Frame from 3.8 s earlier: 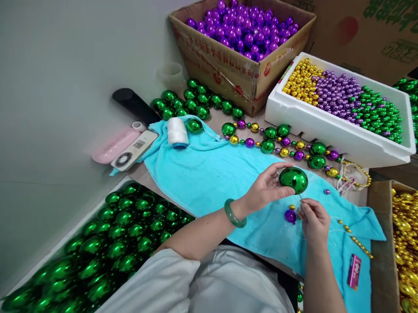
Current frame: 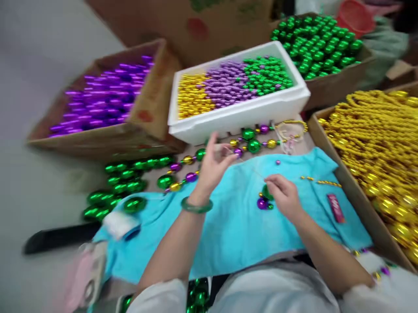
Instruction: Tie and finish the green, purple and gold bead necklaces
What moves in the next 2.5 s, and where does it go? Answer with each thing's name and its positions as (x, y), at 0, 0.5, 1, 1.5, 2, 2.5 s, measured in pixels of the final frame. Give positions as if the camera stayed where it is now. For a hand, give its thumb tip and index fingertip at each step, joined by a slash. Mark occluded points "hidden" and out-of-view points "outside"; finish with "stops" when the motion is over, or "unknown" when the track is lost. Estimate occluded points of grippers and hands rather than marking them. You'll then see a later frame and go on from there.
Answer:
long threaded beading needle: (257, 174) (256, 163) (252, 172) (248, 181) (246, 184) (246, 184)
small light purple bead: (254, 162) (264, 170) (265, 179) (266, 190) (263, 190) (260, 191)
large gold bead: hidden hidden (333, 163) (208, 170) (203, 175) (213, 178)
left hand: (237, 158)/(221, 133) (391, 221)/(397, 204) (341, 175)/(333, 152) (210, 176)/(205, 161) (206, 181)/(200, 166) (215, 186)/(203, 166)
right hand: (268, 186)/(264, 186) (270, 176)/(264, 174) (282, 178)/(274, 177) (273, 196)/(269, 193) (269, 197)/(267, 193) (266, 197)/(264, 194)

